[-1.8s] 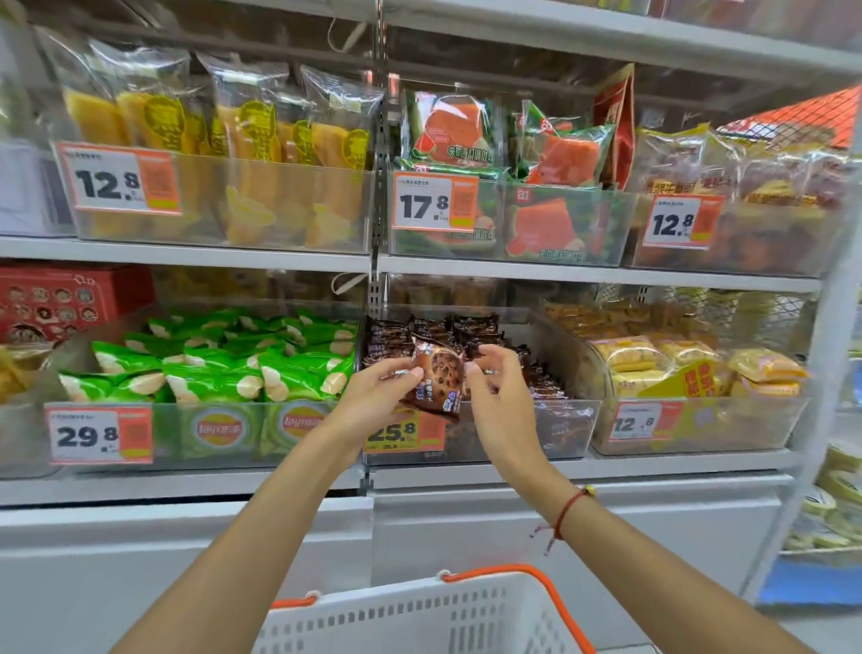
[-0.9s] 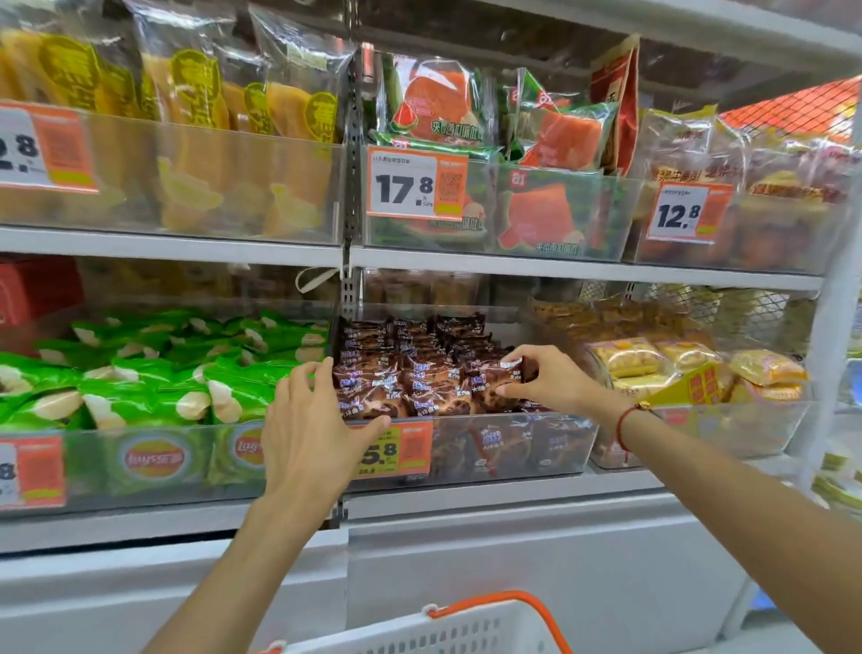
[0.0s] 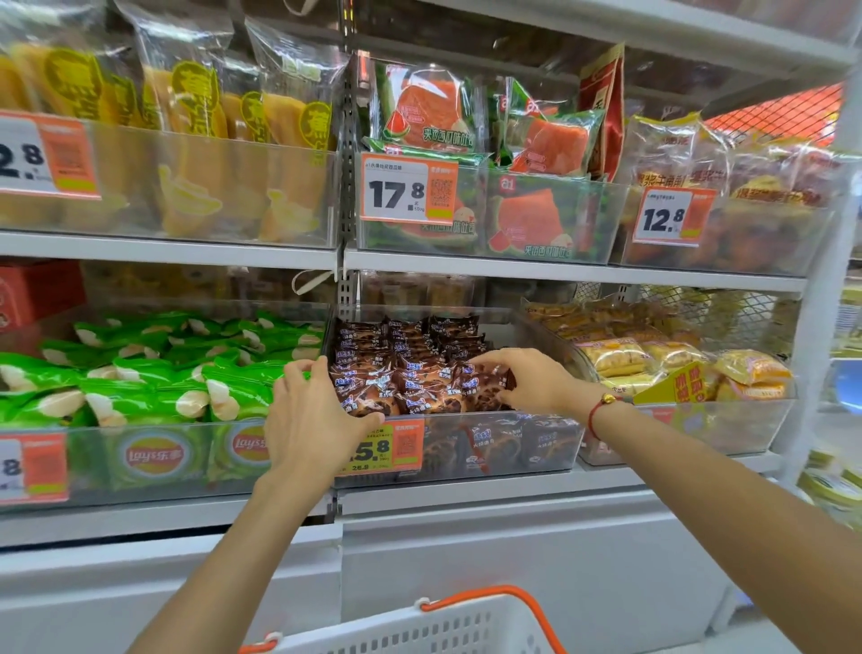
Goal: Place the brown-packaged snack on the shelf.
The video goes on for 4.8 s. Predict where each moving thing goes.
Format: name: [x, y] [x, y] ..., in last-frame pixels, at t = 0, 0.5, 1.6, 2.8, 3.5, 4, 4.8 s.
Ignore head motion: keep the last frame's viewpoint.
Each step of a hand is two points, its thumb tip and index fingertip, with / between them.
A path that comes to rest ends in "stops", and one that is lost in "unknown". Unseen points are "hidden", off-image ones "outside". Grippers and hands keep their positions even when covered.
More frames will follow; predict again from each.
brown cookie packet: hidden hidden outside [443, 429] [501, 379] [488, 386] [495, 382]
left hand: [387, 410]/[324, 357] [411, 479]/[402, 435] outside [431, 441]/[426, 424] [387, 415]/[325, 359] [386, 414]/[321, 365] [438, 487]/[439, 460]
right hand: [501, 392]/[468, 363] [509, 524]/[497, 510] outside [456, 429]/[454, 421] [513, 381]/[512, 364] [488, 384]/[476, 369] [523, 519]/[502, 507]

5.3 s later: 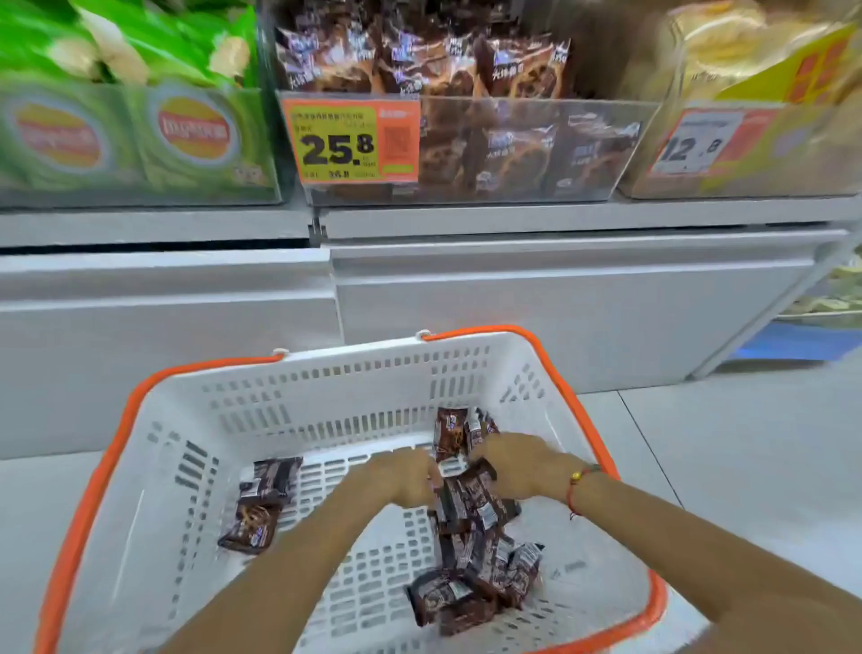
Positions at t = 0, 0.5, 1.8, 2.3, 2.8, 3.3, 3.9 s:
brown cookie packet: [474, 496] [482, 484] [447, 77] [562, 48] [513, 77] [511, 90] [539, 58]
left hand: [436, 493]/[440, 483] [478, 486]/[472, 494] [411, 80]/[444, 91] [471, 39]/[487, 2] [455, 69]/[470, 63] [497, 51]/[494, 44] [520, 17]/outside
right hand: [492, 473]/[476, 460] [496, 464]/[480, 458] [441, 51]/[469, 46] [568, 55]/[568, 11] [521, 86]/[506, 58] [524, 70]/[525, 42] [566, 52]/[571, 15]

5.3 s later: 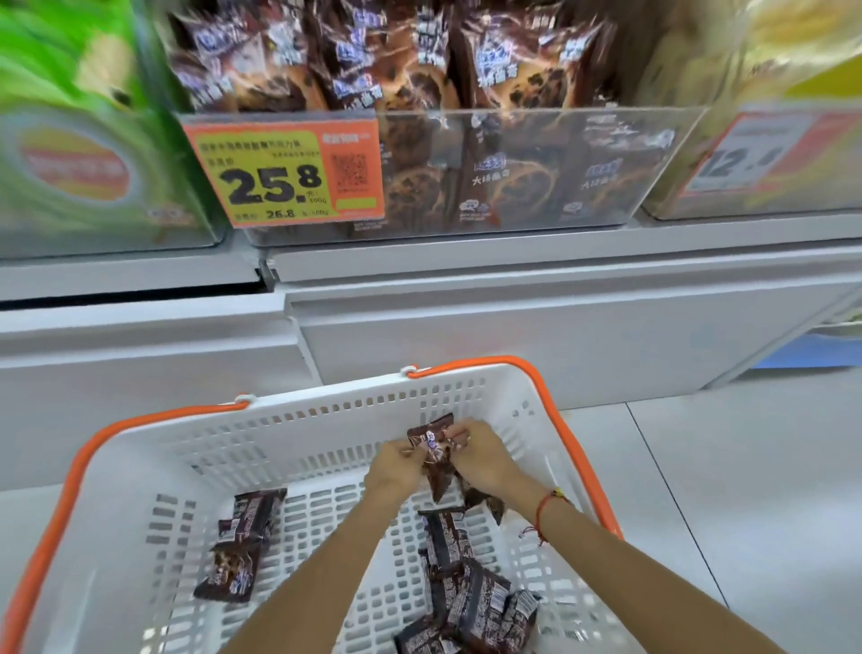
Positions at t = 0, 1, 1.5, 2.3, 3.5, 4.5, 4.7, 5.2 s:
brown cookie packet: [432, 442] [682, 13] outside outside outside hidden hidden hidden
left hand: [426, 442]/[430, 455] outside outside outside outside [449, 426]/[456, 403] [428, 523]/[431, 510] [435, 535]/[420, 559]
right hand: [461, 458]/[445, 437] outside outside outside outside [532, 453]/[518, 458] [494, 525]/[477, 514] [456, 561]/[448, 519]

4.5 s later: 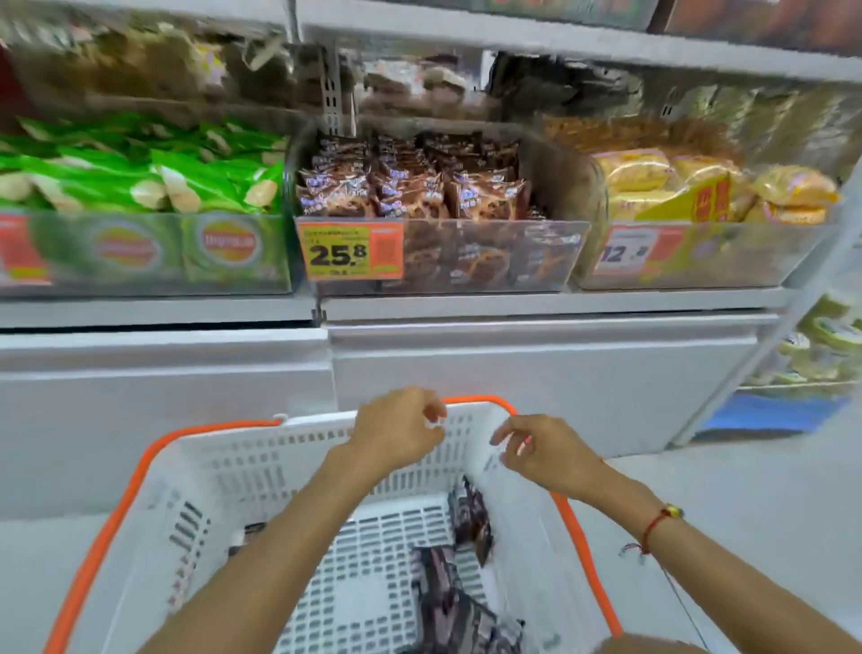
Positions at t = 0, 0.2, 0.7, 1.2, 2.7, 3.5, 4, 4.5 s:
brown cookie packet: [434, 569] [434, 569] [431, 569] [447, 461] [553, 203] [535, 109] [514, 152] [513, 161]
left hand: [440, 431]/[446, 418] [422, 535]/[425, 529] [427, 573]/[413, 588] [422, 452]/[431, 474] [528, 210]/[525, 189] [525, 116]/[501, 114] [492, 156]/[488, 134] [500, 162]/[500, 149]
right hand: [503, 457]/[490, 453] [477, 537]/[464, 533] [446, 596]/[439, 563] [444, 470]/[447, 478] [552, 213]/[547, 193] [574, 159]/[569, 159] [573, 163]/[565, 149] [571, 164]/[561, 142]

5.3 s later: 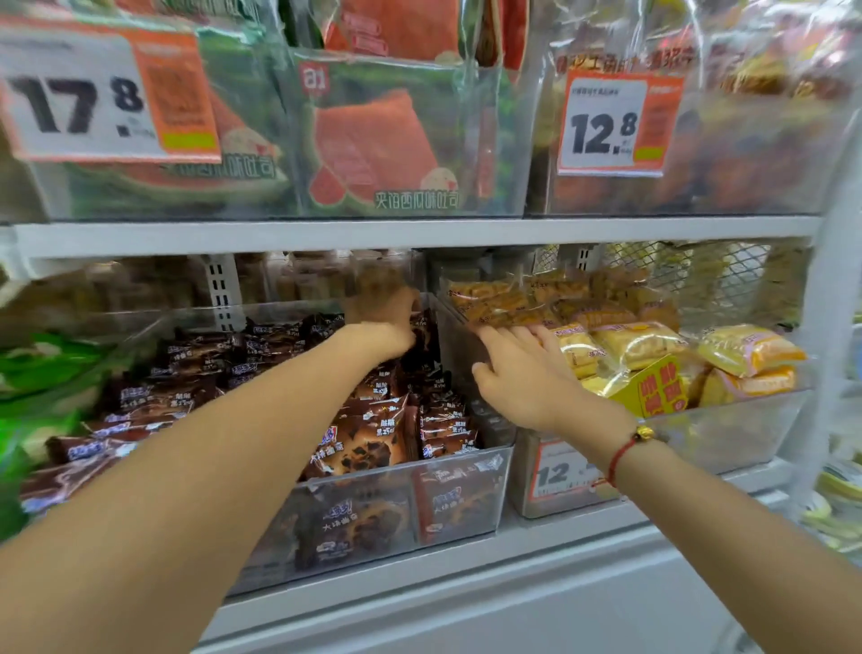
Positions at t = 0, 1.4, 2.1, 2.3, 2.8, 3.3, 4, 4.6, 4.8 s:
brown cookie packet: hidden outside outside outside outside [400, 366] [400, 318] [416, 334] [418, 337]
left hand: [409, 330]/[415, 304] outside outside outside outside [375, 371]/[368, 353] [399, 329]/[380, 321] [406, 324]/[411, 305] [412, 323]/[418, 309]
right hand: [475, 354]/[471, 327] outside outside outside outside [496, 397]/[478, 365] [485, 354]/[483, 328] [482, 353]/[477, 322] [482, 354]/[478, 321]

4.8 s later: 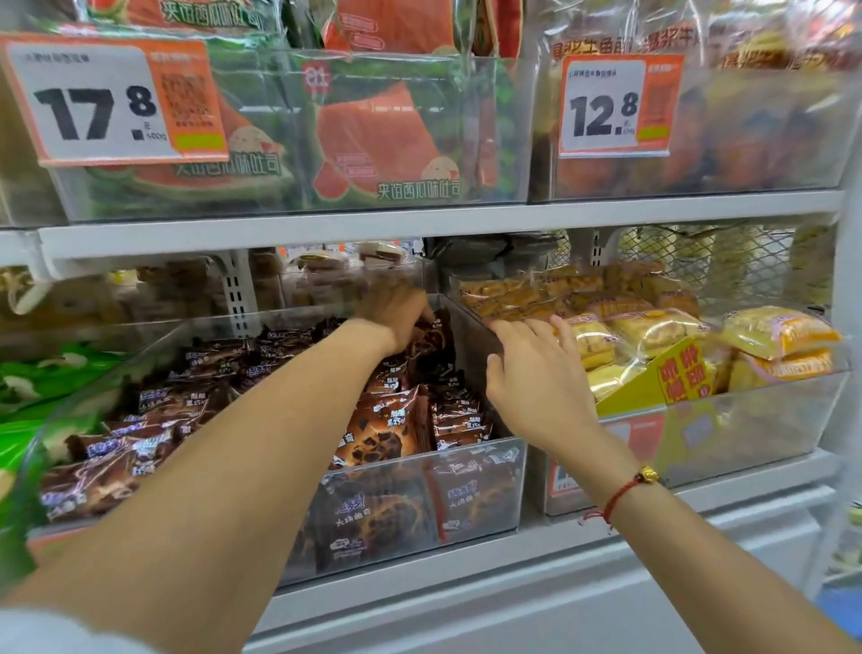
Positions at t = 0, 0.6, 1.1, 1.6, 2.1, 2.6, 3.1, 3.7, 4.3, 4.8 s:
brown cookie packet: outside outside outside outside outside outside outside outside [417, 526] [419, 321]
left hand: [422, 323]/[428, 310] [421, 340]/[429, 317] [416, 338]/[431, 311] [402, 426]/[421, 397] outside outside outside outside [462, 448]/[447, 426] [422, 317]/[401, 330]
right hand: [492, 347]/[487, 316] [495, 347]/[488, 316] [487, 351]/[487, 319] [501, 492]/[477, 466] outside outside outside outside [443, 464]/[461, 361] [487, 380]/[489, 327]

